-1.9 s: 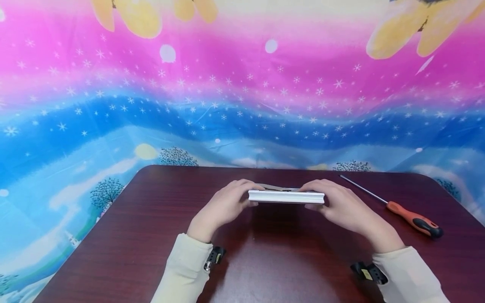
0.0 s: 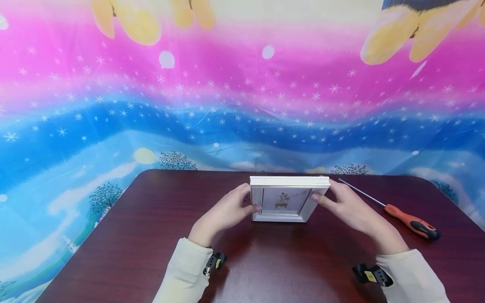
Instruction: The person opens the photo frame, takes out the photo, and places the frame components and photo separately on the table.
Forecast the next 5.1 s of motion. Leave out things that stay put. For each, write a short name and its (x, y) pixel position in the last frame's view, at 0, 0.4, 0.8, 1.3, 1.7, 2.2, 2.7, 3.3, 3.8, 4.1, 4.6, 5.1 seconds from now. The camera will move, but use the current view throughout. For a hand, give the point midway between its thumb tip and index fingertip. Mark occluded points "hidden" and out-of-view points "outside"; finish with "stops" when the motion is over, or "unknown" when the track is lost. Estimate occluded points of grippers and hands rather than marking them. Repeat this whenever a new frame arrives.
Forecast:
white picture frame: (286, 198) (286, 197) (286, 197) (285, 195) (285, 194) (282, 200) (282, 208) (281, 213) (282, 216) stops
photo of a potted plant: (283, 200) (283, 200) (283, 199) (282, 198) (283, 197) (282, 200) (281, 208) (280, 213) (281, 215) stops
clear glass pane: (283, 200) (283, 200) (283, 199) (282, 198) (283, 197) (282, 200) (281, 208) (280, 213) (281, 215) stops
left hand: (264, 203) (262, 202) (262, 202) (260, 198) (260, 189) (259, 195) (263, 205) (258, 207) (262, 215) stops
right hand: (311, 189) (308, 192) (306, 201) (306, 196) (307, 190) (304, 191) (303, 199) (303, 205) (303, 209) stops

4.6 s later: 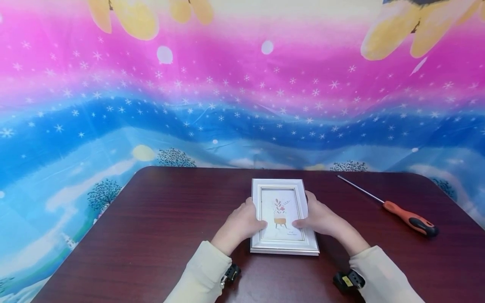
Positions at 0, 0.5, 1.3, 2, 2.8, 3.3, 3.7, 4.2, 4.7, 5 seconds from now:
white picture frame: (282, 215) (282, 214) (277, 214) (267, 205) (231, 192) (222, 192) (204, 190) (191, 191) (177, 194) (178, 196)
left hand: (260, 213) (259, 212) (253, 207) (245, 200) (211, 189) (204, 192) (185, 190) (170, 193) (156, 197) (157, 198)
right hand: (301, 208) (300, 206) (298, 206) (294, 199) (292, 200) (293, 202) stops

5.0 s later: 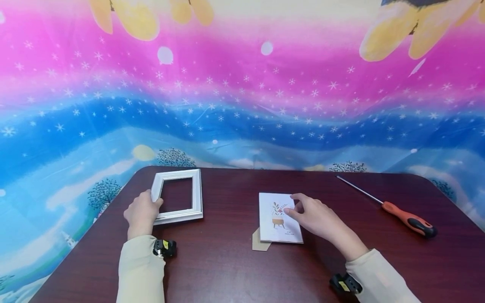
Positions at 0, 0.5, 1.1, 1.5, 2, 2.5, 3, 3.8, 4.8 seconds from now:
clear glass pane: (280, 217) (280, 217) (280, 217) (280, 217) (280, 217) (280, 217) (280, 217) (281, 218) (294, 214)
left hand: (156, 197) (157, 199) (159, 198) (168, 187) (211, 187) (233, 195) (239, 198) stops
right hand: (291, 205) (291, 207) (289, 210) (285, 213) (280, 218) (279, 226) (282, 235) (288, 236) (304, 228)

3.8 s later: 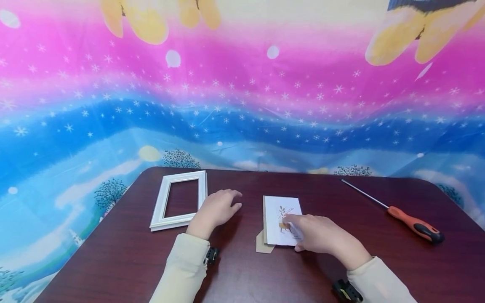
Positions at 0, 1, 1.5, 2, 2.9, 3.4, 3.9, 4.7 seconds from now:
photo of a potted plant: (285, 221) (286, 220) (286, 220) (286, 220) (285, 219) (285, 218) (279, 221) (271, 216)
clear glass pane: (286, 220) (299, 216) (304, 215) stops
right hand: (293, 239) (309, 231) (310, 230) (294, 231) (281, 239) (289, 241) (282, 245) (283, 220)

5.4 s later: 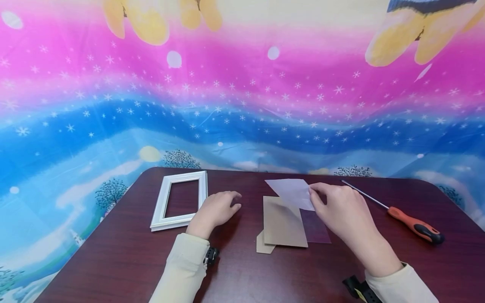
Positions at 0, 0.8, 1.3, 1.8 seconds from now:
photo of a potted plant: (292, 193) (288, 201) (288, 209) hidden
right hand: (312, 191) (306, 211) (297, 225) unknown

